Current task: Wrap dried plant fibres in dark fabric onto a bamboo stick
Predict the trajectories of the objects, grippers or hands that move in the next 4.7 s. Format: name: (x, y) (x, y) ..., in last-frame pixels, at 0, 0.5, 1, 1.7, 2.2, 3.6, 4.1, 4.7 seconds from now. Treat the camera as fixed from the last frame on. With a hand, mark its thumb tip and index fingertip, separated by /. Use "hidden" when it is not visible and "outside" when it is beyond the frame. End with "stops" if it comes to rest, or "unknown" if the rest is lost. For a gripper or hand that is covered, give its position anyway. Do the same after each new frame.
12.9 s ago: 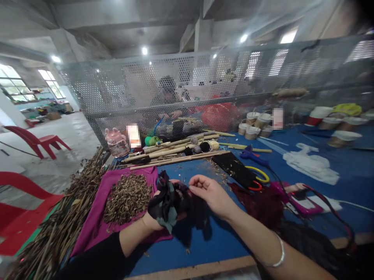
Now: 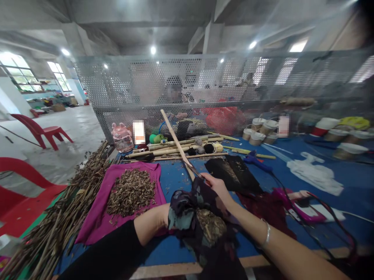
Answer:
dark patterned fabric with dried plant fibres: hidden hidden (170, 180) (158, 182) stops
long bamboo stick: (188, 167) (205, 178) (206, 179) (198, 195) (197, 191) (191, 184) (198, 195) (185, 191)
scissors with red and yellow handles: (200, 177) (216, 181) (216, 181) (214, 181) (210, 181) (201, 180) (216, 179) (210, 177)
right hand: (203, 184)/(197, 178) (214, 181)/(210, 172) (216, 182)/(212, 174) (208, 184)/(206, 169) (207, 183)/(207, 166) (199, 183)/(196, 170) (209, 181)/(204, 177) (211, 181)/(202, 166)

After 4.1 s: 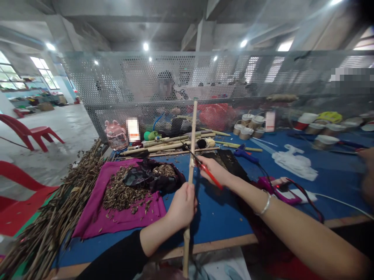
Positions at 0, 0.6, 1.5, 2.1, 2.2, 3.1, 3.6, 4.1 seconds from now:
long bamboo stick: (191, 185) (178, 182) (179, 180) (180, 177) (179, 177) (172, 172) (160, 165) (161, 174)
scissors with red and yellow handles: (206, 169) (201, 168) (203, 162) (196, 168) (196, 168) (224, 173) (220, 176) (220, 176)
left hand: (194, 181)/(192, 191) (181, 169)/(182, 179) (183, 172)/(183, 182) (185, 177)/(184, 188) (185, 177)/(183, 188) (177, 169)/(174, 180) (163, 165)/(163, 174) (163, 172)/(165, 182)
right hand: (201, 172)/(196, 169) (203, 172)/(195, 159) (202, 167)/(196, 155) (199, 173)/(192, 160) (199, 173)/(192, 161) (223, 176)/(224, 170) (172, 226)/(171, 226) unknown

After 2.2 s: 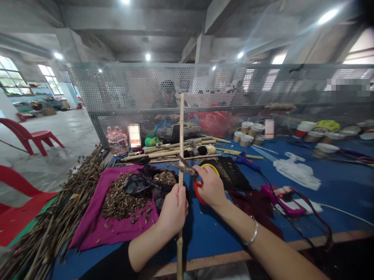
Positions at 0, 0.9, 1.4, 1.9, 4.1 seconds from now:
long bamboo stick: (181, 185) (174, 180) (161, 172) (163, 182) (164, 176)
scissors with red and yellow handles: (198, 176) (226, 181) (223, 185) (223, 185) (227, 186)
left hand: (187, 186)/(185, 196) (179, 177)/(176, 188) (165, 173)/(165, 182) (164, 180)/(167, 190) (164, 181)/(169, 181)
right hand: (201, 181)/(193, 168) (225, 184)/(226, 178) (174, 237)/(172, 238) unknown

